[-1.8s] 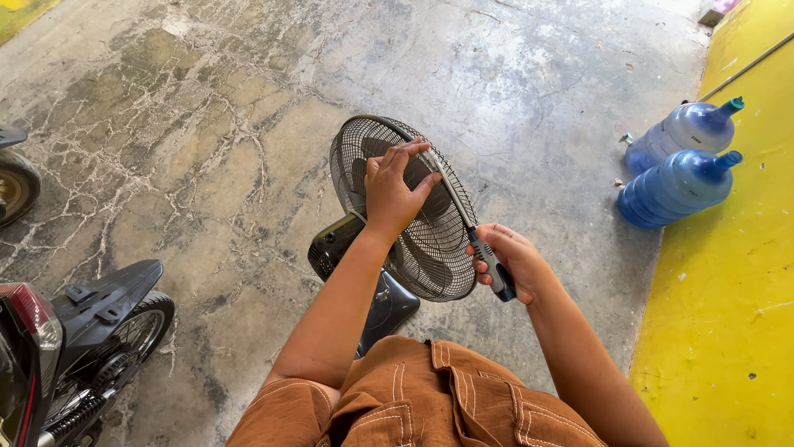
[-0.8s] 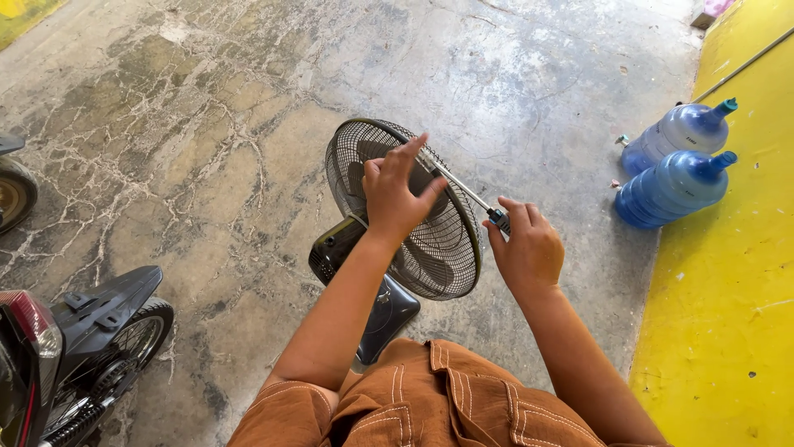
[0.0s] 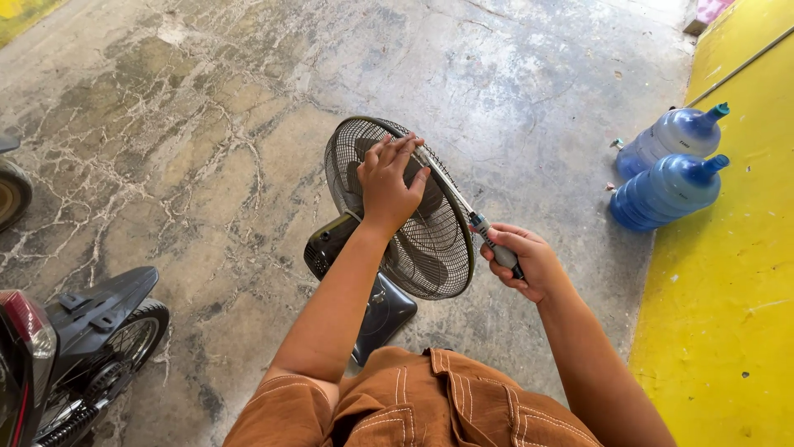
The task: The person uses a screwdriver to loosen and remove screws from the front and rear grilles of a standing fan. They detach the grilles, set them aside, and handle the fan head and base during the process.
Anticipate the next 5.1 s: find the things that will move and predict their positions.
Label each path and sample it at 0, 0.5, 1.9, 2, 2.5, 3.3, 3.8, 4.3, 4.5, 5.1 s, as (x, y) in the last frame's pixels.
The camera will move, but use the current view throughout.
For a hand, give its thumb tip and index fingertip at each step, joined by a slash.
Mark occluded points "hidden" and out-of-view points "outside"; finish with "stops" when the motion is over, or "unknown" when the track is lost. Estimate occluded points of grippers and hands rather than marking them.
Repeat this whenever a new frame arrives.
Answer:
screwdriver with grey and black handle: (475, 221) (477, 231) (473, 236) (472, 239) (469, 240) (475, 239) (476, 227) (478, 235) stops
left hand: (425, 171)/(418, 140) (433, 177)/(427, 147) (438, 182)/(428, 149) (438, 182)/(427, 149) (438, 183)/(428, 150) (440, 185)/(429, 153) (441, 189)/(429, 154) stops
right hand: (494, 232)/(478, 228) (494, 234)/(473, 241) (485, 241)/(466, 246) (488, 242)/(464, 250) (482, 251)/(465, 241) (483, 244)/(471, 235) (488, 239)/(487, 240) (492, 240)/(468, 244) (486, 247)/(480, 239) (472, 255)/(471, 236)

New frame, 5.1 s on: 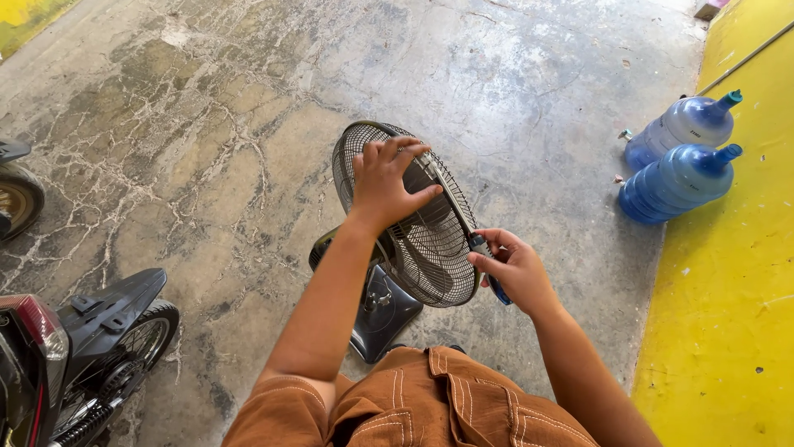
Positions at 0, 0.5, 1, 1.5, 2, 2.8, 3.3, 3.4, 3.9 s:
screwdriver with grey and black handle: (475, 238) (475, 241) (474, 236) (479, 233) (507, 227) (407, 169) (425, 209) (439, 213) (471, 214)
black standing fan with wire grille: (404, 216) (403, 215) (404, 213) (410, 216) (429, 223) (423, 186) (418, 191) (420, 186) (428, 182)
left hand: (437, 194)/(423, 154) (440, 203)/(427, 150) (442, 200)/(419, 148) (443, 192)/(430, 141) (456, 192)/(415, 151) (426, 172)/(404, 152) (442, 214)/(419, 205) (453, 219)/(431, 213) (479, 212)/(460, 211)
right hand: (472, 255)/(471, 236) (483, 252)/(473, 235) (475, 251)/(474, 228) (487, 247)/(476, 234) (510, 243)/(498, 228) (448, 144)/(404, 144) (432, 145)/(383, 141) stops

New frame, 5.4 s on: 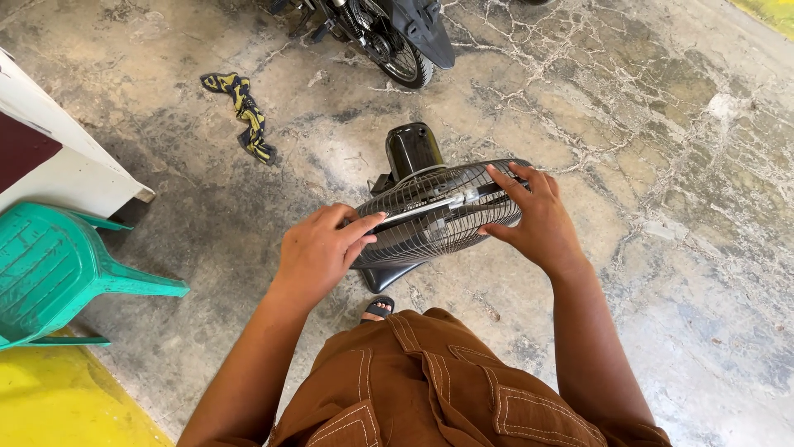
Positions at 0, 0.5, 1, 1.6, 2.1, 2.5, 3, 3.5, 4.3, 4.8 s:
left hand: (375, 238)/(383, 216) (375, 230)/(393, 205) (365, 218)/(390, 199) (376, 225)/(395, 206) (383, 241)/(374, 232) (368, 247)/(364, 236) (372, 248)/(369, 231) (369, 239)/(371, 216) (374, 238)/(387, 219) (361, 233)/(357, 226)
right hand: (481, 234)/(489, 169) (479, 236)/(487, 172) (477, 239)/(486, 175) (452, 240)/(454, 194) (445, 222)/(445, 211) (445, 227)/(458, 183) (445, 225)/(457, 190) (446, 223)/(461, 196) (442, 226)/(454, 202) (444, 219)/(450, 203)

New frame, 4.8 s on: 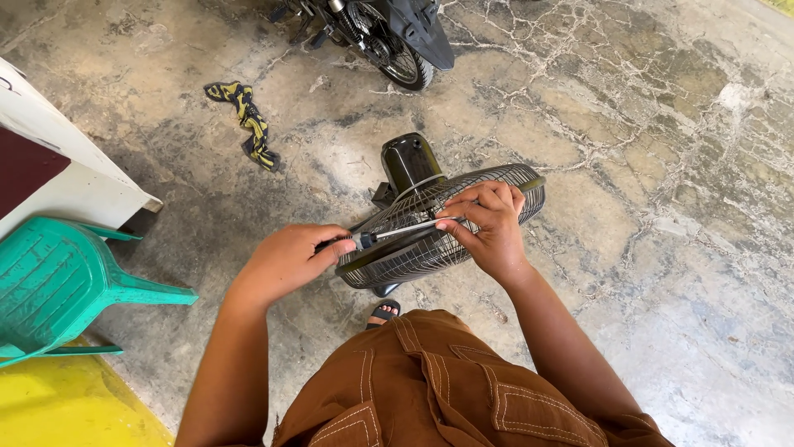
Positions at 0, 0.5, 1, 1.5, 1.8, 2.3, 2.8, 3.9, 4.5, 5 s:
screwdriver with grey and black handle: (373, 237) (377, 236) (380, 241) (380, 245) (381, 244) (384, 246) (388, 249) (390, 244) (388, 247) (385, 249)
left hand: (355, 245)/(351, 237) (360, 252)/(355, 233) (363, 256)/(360, 239) (370, 259)/(369, 237) (373, 258)/(374, 236) (368, 257)/(385, 234) (379, 262)/(390, 236) (389, 260)/(391, 237) (389, 265)/(383, 246) (391, 267)/(385, 242)
right hand: (438, 228)/(444, 212) (440, 227)/(457, 178) (437, 229)/(446, 205) (434, 233)/(466, 172) (451, 223)/(506, 187) (471, 228)/(508, 205) stops

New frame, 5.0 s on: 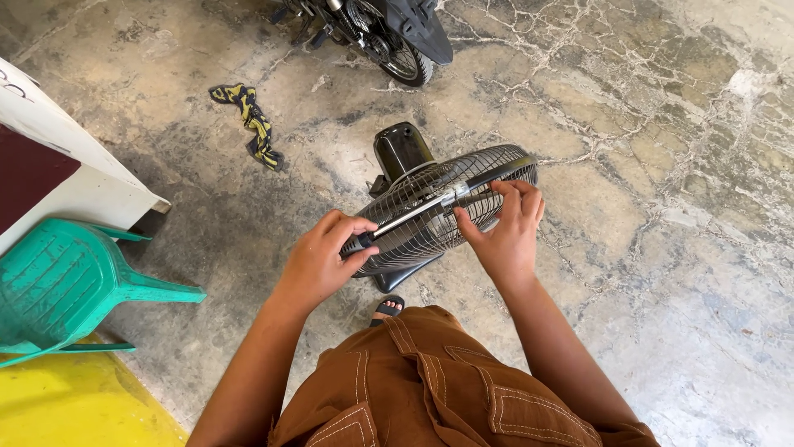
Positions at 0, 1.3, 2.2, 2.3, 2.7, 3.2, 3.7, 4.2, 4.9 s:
screwdriver with grey and black handle: (372, 235) (374, 233) (389, 237) (388, 239) (384, 245) (387, 235) (393, 238) (387, 244) (401, 235)
left hand: (379, 253)/(373, 228) (380, 243)/(378, 228) (389, 243)/(392, 242) (387, 243)/(395, 246) (391, 240)/(401, 233) (390, 239)/(392, 232) (396, 241)/(403, 240) (407, 247)/(402, 233) (406, 240)/(401, 239)

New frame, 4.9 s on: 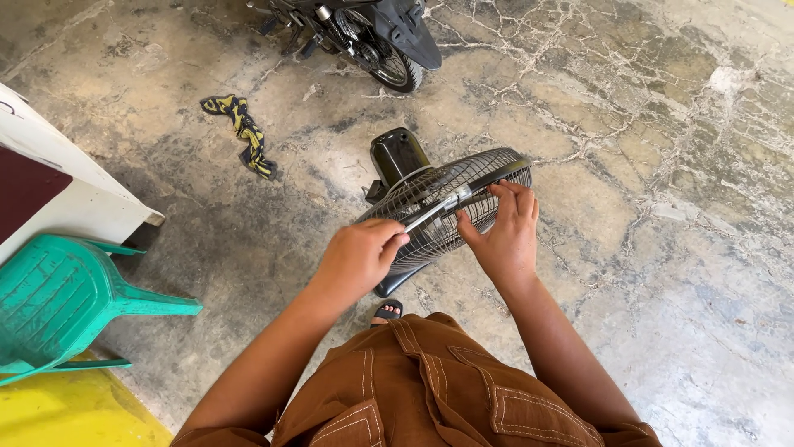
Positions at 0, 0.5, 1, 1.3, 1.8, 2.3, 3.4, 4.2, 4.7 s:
screwdriver with grey and black handle: (399, 233) (394, 234) (373, 234) (367, 228) (374, 229) (377, 225) (383, 233) (385, 239) (387, 239)
left hand: (405, 238)/(400, 238) (398, 234)/(407, 246) (382, 247)/(372, 230) (361, 238)/(357, 218) (376, 243)/(370, 216) (374, 240)/(376, 216) (386, 248)/(382, 230) (389, 253)/(384, 233) (391, 259)/(384, 237)
right hand: (463, 216)/(494, 189) (458, 211)/(491, 174) (432, 213)/(426, 201) (461, 206)/(480, 197) (469, 205)/(483, 193) (472, 206)/(485, 193) (477, 211)/(490, 200) stops

